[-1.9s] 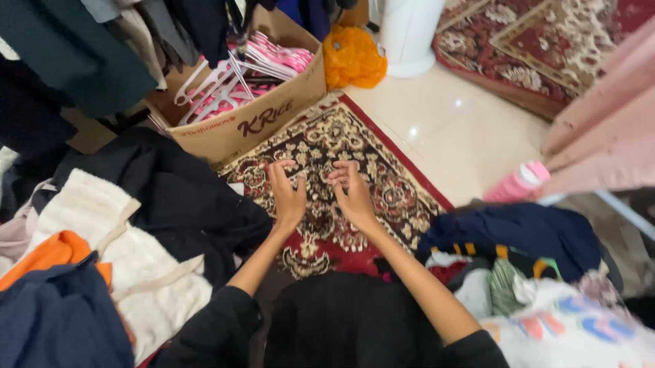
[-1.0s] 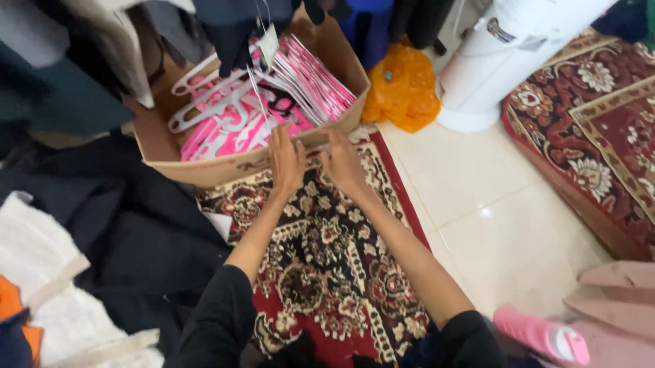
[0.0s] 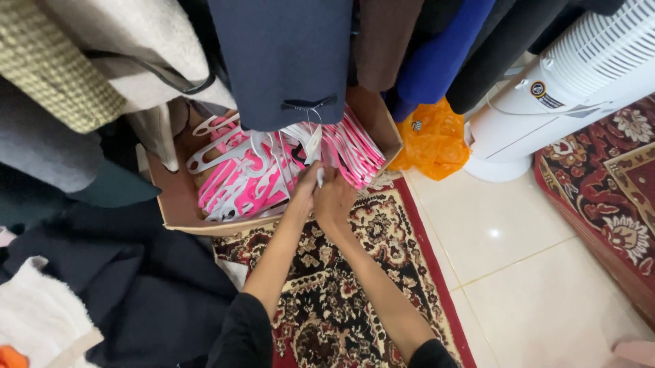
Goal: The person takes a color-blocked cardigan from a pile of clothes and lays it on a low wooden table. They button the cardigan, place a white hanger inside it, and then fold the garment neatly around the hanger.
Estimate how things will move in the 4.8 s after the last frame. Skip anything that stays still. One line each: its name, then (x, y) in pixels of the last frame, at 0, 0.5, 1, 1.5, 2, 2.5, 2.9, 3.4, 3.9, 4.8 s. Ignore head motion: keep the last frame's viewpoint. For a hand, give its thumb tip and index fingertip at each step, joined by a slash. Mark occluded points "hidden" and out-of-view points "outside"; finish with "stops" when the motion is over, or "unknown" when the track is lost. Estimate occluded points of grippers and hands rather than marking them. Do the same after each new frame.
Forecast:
bunch of white plastic hangers: (305, 143) (304, 222) outside outside outside outside hidden hidden hidden hidden
left hand: (322, 165)/(321, 169) (324, 232)/(324, 236) outside outside outside outside outside unknown
right hand: (319, 185)/(326, 175) (316, 275)/(335, 239) outside outside outside outside outside unknown

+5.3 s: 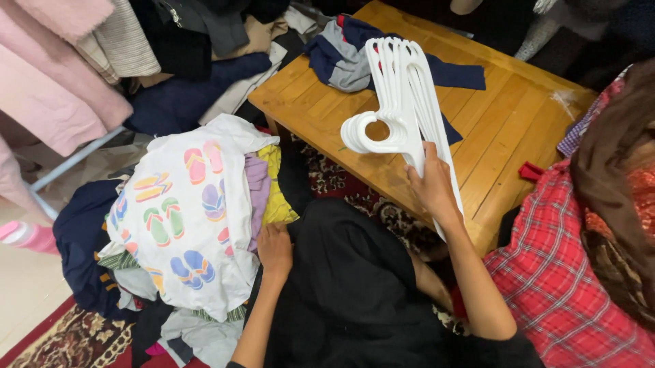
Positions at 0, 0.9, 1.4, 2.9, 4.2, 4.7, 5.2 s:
bunch of white plastic hangers: (409, 118) (444, 79) (458, 67) (469, 58) (469, 60) (488, 66) (488, 63)
navy, gray and red cardigan: (358, 59) (358, 59) (358, 59) (358, 59) (358, 59) (375, 66) (386, 106)
left hand: (291, 245)/(283, 230) (327, 197)/(322, 191) (418, 100)/(418, 95) (434, 89)/(437, 80) (439, 83)/(439, 61) (385, 76)/(388, 43) (401, 111)/(397, 120)
right hand: (409, 167)/(417, 148) (437, 129)/(443, 114) (452, 104)/(462, 90) (525, 63)/(525, 68) (461, 108)/(477, 90) (485, 103)/(492, 88) (489, 99)/(494, 85)

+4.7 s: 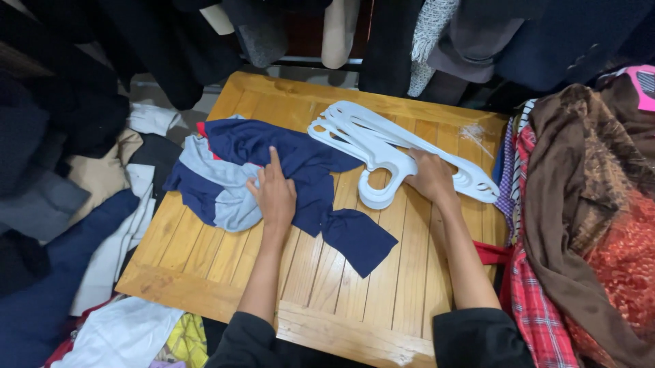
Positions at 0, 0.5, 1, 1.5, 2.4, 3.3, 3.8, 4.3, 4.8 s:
bunch of white plastic hangers: (394, 148) (393, 146) (384, 139) (386, 135) stops
navy, gray and red cardigan: (268, 176) (301, 220) (325, 246) (328, 245) (323, 244) (344, 248) (327, 254) (366, 254) (374, 263)
left hand: (284, 183)/(271, 149) (321, 225)/(321, 232) (269, 170)/(263, 162) (284, 177)/(265, 179) (230, 166)/(226, 160) (257, 193)/(228, 191) (212, 200)/(218, 182) (336, 238)/(317, 184) (267, 213)/(265, 192)
right hand: (406, 181)/(405, 159) (408, 177)/(407, 157) (402, 170)/(398, 147) (411, 163)/(418, 141) (340, 213)/(332, 204) (404, 223)/(405, 206) (368, 228)/(366, 209) (438, 200)/(431, 194) (483, 228)/(481, 221)

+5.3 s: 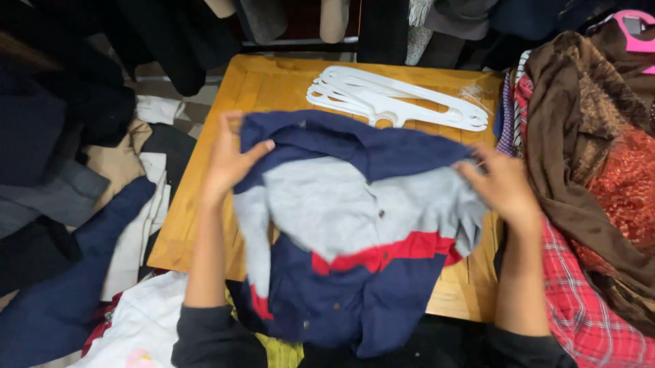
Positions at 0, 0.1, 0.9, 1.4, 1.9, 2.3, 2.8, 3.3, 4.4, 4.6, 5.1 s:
navy, gray and red cardigan: (353, 225) (355, 230) (364, 228) (366, 233) (364, 232) (364, 234) (362, 227) (362, 225) (356, 224) (350, 224) (350, 226)
left hand: (271, 143)/(242, 118) (284, 159)/(252, 131) (304, 216)/(304, 203) (337, 182)/(340, 175) (329, 156)/(325, 146) (337, 149)/(340, 148) (342, 157)/(341, 154) (343, 152)/(343, 149) (273, 120)/(270, 114) (282, 128)/(269, 107) (330, 166)/(326, 164)
right hand: (457, 165)/(459, 150) (449, 183)/(454, 171) (484, 178)/(494, 167) (381, 177)/(378, 168) (353, 162)/(352, 150) (350, 162)/(348, 155) (348, 158)/(349, 157) (347, 153)/(349, 157) (347, 170)/(347, 160) (340, 168)/(333, 156) (340, 165)/(336, 159)

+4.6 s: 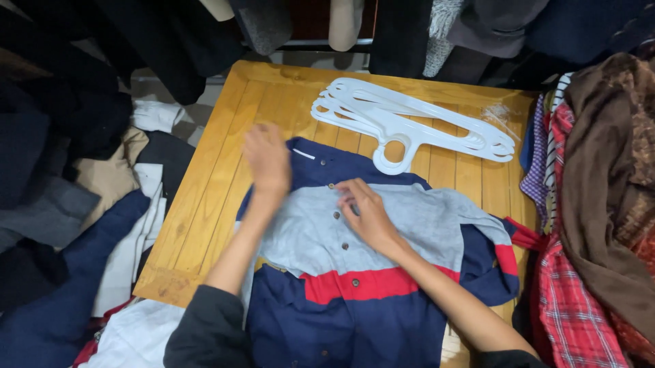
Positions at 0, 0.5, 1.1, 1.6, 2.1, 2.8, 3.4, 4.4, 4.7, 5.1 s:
navy, gray and red cardigan: (351, 264) (351, 265) (351, 267) (352, 267) (352, 268) (348, 261) (339, 244) (345, 242) stops
left hand: (282, 149)/(268, 128) (333, 195)/(328, 192) (336, 200)/(338, 195) (338, 199)/(338, 196) (341, 198)/(341, 196) (334, 200)/(327, 179) (325, 174)/(329, 159) (333, 193)/(328, 191) stops
right hand: (343, 203)/(335, 189) (343, 196)/(339, 190) (342, 194)/(344, 194) (345, 194)/(341, 191) (351, 193)/(349, 178) (336, 201)/(330, 181) (339, 214)/(340, 193) (343, 192)/(344, 192) stops

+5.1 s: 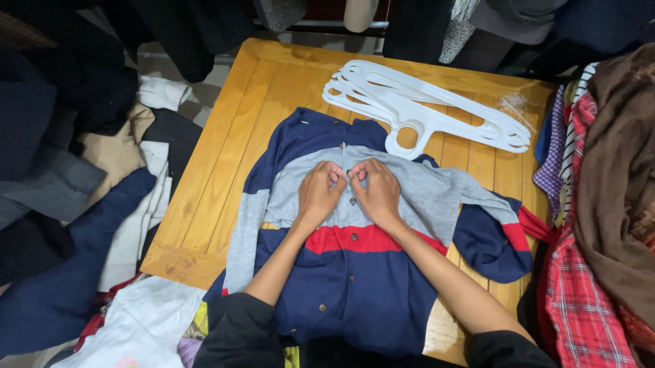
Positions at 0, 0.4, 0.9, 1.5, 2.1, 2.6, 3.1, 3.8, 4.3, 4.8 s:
left hand: (344, 179)/(341, 179) (347, 181)/(344, 180) (348, 182)/(346, 182) (328, 160)/(330, 158) (339, 169)/(334, 161) (350, 194)/(347, 178) (349, 195)/(351, 180) (349, 194)/(350, 177) (354, 194)/(359, 180) (355, 195)/(362, 179)
right hand: (351, 176)/(356, 177) (353, 176)/(354, 176) (354, 177)/(354, 177) (343, 222)/(354, 196) (352, 202)/(352, 178) (361, 183)/(355, 183) (356, 188)/(360, 192) stops

